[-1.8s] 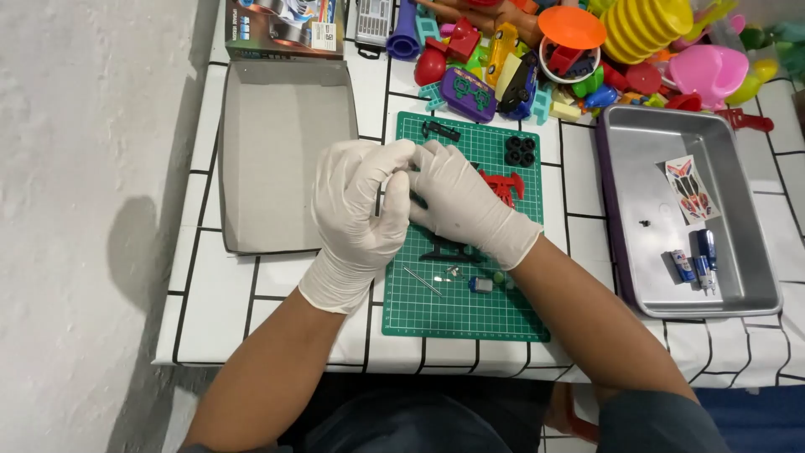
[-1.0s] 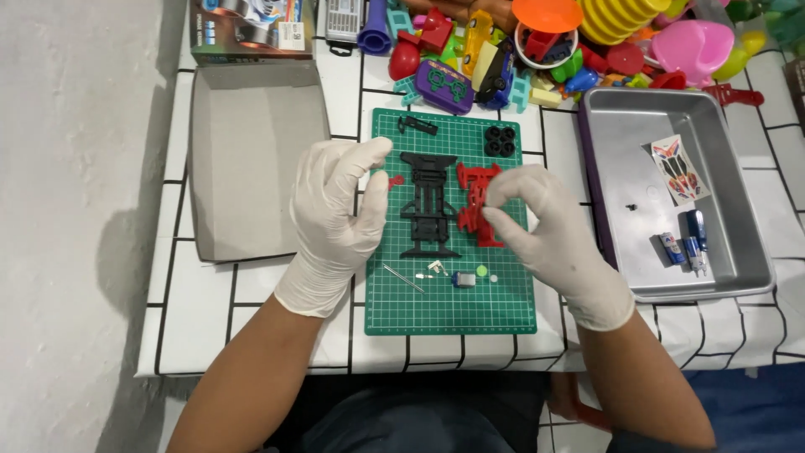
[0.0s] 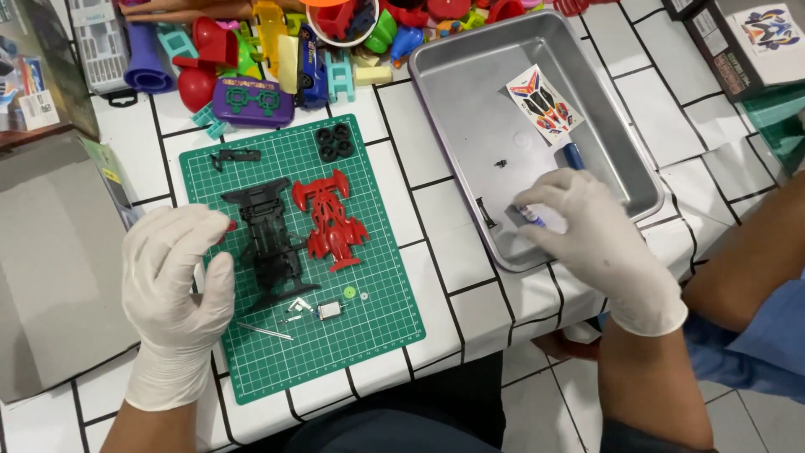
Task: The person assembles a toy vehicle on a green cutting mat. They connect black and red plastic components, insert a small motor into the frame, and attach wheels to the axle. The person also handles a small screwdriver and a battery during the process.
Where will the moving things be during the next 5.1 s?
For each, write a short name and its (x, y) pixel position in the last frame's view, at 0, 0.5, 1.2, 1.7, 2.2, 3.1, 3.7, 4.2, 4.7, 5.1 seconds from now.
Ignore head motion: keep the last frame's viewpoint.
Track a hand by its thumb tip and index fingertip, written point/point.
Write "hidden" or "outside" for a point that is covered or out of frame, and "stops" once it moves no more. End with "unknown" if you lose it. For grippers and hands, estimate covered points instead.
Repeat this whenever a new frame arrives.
narrow black plastic bracket: (484, 213) (484, 213) (484, 213) (496, 195) (316, 171) (267, 153) stops
tiny black plastic piece: (501, 164) (501, 164) hidden hidden hidden (302, 187) (301, 210) (279, 215) hidden hidden
small blue and white tube: (528, 215) (507, 247) stops
left hand: (220, 252)/(219, 223) (409, 197)/(404, 186) (475, 143)/(476, 141) (427, 140)/(418, 139) (199, 196)/(193, 199) (219, 252)/(209, 256) (199, 243)/(196, 245) (257, 255)/(228, 263) (252, 258)/(224, 266) (241, 255)/(217, 261)
right hand: (517, 232)/(515, 205) (515, 182)/(510, 174) (513, 182)/(515, 178) (484, 203)/(479, 196) (319, 158)/(312, 148) (298, 192)/(292, 177) (301, 213)/(297, 200) (275, 221)/(269, 211) (249, 211)/(247, 212) (256, 206)/(250, 208)

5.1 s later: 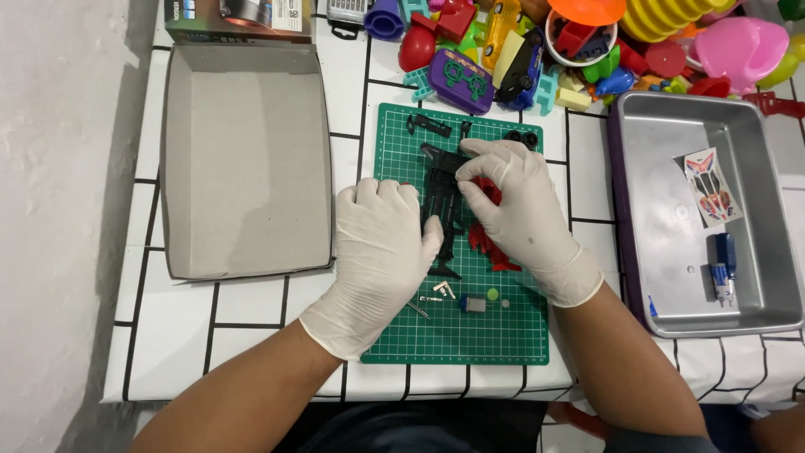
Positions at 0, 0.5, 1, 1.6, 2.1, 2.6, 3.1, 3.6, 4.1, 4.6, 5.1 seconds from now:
black toy car chassis: (441, 208) (454, 208) (458, 206) (458, 210) (458, 209) (442, 190) (456, 189) (442, 181) (414, 160) (394, 152) (404, 155)
left hand: (430, 222)/(405, 219) (452, 207)/(443, 180) (453, 205)/(450, 197) (459, 207)/(460, 188) (458, 209)/(457, 188) (435, 188)/(431, 171) (436, 192)/(457, 170) (430, 186)/(447, 165) (406, 173)/(425, 154) (379, 167)/(399, 150) (394, 169)/(413, 151)
right hand: (462, 182)/(460, 182) (483, 180)/(483, 175) (483, 181)/(484, 186) (476, 183)/(481, 189) (475, 184)/(478, 185) (474, 209)/(471, 202) (484, 198)/(475, 212) (496, 185)/(481, 199) (531, 171)/(530, 216) (459, 270)/(454, 269) (430, 294)/(447, 297)

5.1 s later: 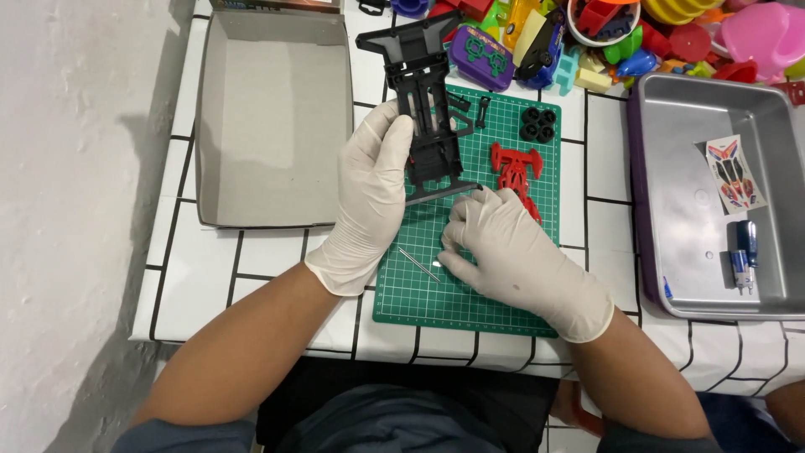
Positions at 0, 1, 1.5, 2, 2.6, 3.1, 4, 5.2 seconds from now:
black toy car chassis: (425, 111) (407, 105) (412, 109) (433, 129) (453, 143) (460, 145) (461, 150) (440, 131)
bent metal contact strip: hidden hidden (509, 197) (490, 199) (477, 194) (468, 188) (461, 192) (446, 174)
left hand: (415, 116)/(434, 101) (391, 111)/(410, 98) (394, 113)/(411, 105) (417, 129)/(433, 121) (437, 146)/(450, 137) (449, 154)/(456, 141) (452, 155)/(458, 146) (426, 133)/(438, 123)
right hand: (444, 253)/(460, 258) (459, 240)/(466, 251) (532, 186)/(516, 202) (493, 195)/(492, 177) (477, 187)/(478, 181) (472, 179)/(471, 174) (463, 187)/(465, 178) (527, 181)/(519, 195)

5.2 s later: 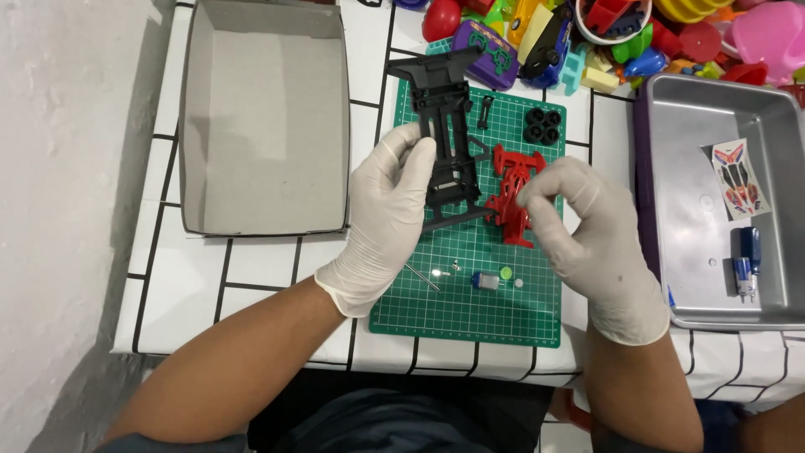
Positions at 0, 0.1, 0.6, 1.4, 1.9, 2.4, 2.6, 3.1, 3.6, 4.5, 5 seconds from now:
black toy car chassis: (445, 141) (438, 134) (436, 135) (481, 173) (497, 194) (495, 196) (494, 196) (488, 195) (473, 205) (472, 210) (469, 212)
bent metal contact strip: (449, 184) (441, 178) (440, 179) (475, 215) hidden hidden hidden hidden hidden hidden hidden
small flat metal contact: (440, 273) (440, 273) (440, 273) (523, 181) (502, 160) (498, 159) (494, 160) (483, 163) (472, 165) hidden hidden
left hand: (430, 144)/(443, 132) (420, 136)/(435, 120) (418, 135)/(432, 123) (469, 172)/(477, 141) (488, 195)/(492, 152) (488, 197)/(493, 152) (486, 197)/(492, 153) (483, 196)/(494, 158) (467, 167)/(460, 192) (466, 175)/(472, 185) (466, 174)/(458, 195)
right hand: (537, 195)/(528, 210) (500, 227)/(504, 241) (439, 277)/(447, 273) (527, 183)/(536, 186) (517, 163)/(526, 154) (511, 158)/(513, 159) (511, 161)/(515, 156) (507, 162)/(503, 158) (492, 176)/(489, 160) (494, 184)/(497, 149) (492, 184)/(493, 152)

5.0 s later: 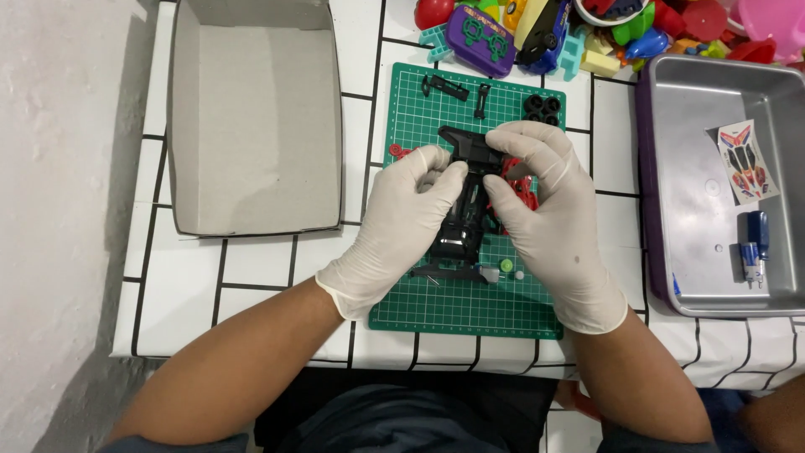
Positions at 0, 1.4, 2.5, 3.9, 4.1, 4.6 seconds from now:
black toy car chassis: (467, 205) (423, 147) (440, 166) (463, 185) stops
bent metal contact strip: hidden (423, 194) (440, 209) (456, 227) hidden hidden
small bent metal contact: (456, 260) (456, 260) (550, 152) (491, 196) (464, 224) (450, 215)
left hand: (462, 165)/(455, 188) (388, 113)/(408, 94) (414, 131)/(422, 115) (443, 154)/(462, 150) (444, 154)/(460, 140) (444, 155)/(455, 139)
right hand: (490, 175)/(489, 142) (474, 270)/(468, 257) (556, 154)/(545, 147) (502, 202)/(500, 198) (471, 219)/(469, 212) (458, 214)/(460, 206)

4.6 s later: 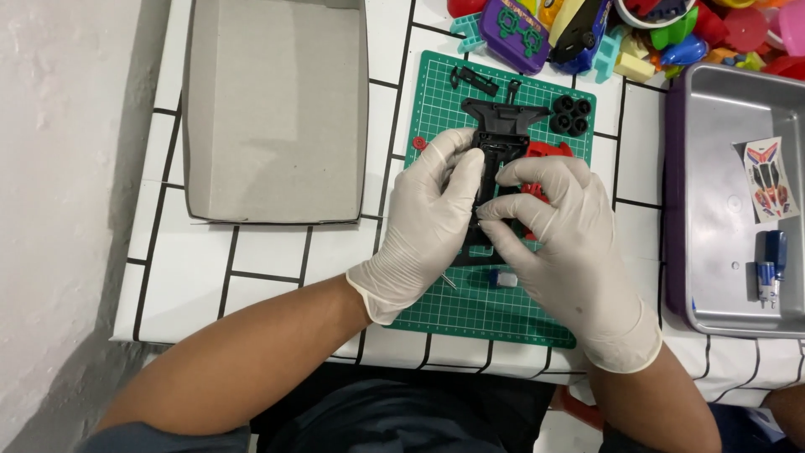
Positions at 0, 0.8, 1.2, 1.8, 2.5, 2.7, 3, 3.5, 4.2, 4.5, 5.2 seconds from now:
black toy car chassis: (491, 184) (492, 180) (489, 178) (491, 179) (483, 170) (482, 170) (481, 170) (479, 171) (495, 184) (488, 184) (435, 120)
bent metal contact strip: hidden hidden hidden hidden hidden hidden hidden hidden hidden (476, 223) (428, 163)
small bent metal contact: (478, 218) hidden hidden (472, 206) (471, 201) (470, 200) (468, 203) (470, 206) (474, 211) (468, 212) (416, 150)
left hand: (477, 154)/(487, 138) (474, 153)/(481, 129) (472, 153)/(481, 130) (476, 150)/(482, 138) (464, 136)/(475, 133) (463, 137)/(471, 131) (462, 136)/(472, 134) (460, 136)/(467, 130) (478, 148)/(490, 147) (476, 144)/(487, 132) (420, 82)/(427, 79)
right hand: (485, 217)/(489, 209) (481, 211)/(490, 186) (481, 203)/(484, 184) (480, 205)/(486, 189) (483, 214)/(484, 200) (487, 214)/(485, 199) (488, 216)/(485, 202) (484, 217)/(482, 198) (567, 161)/(586, 108) (561, 160)/(576, 106) (586, 137)/(572, 164)

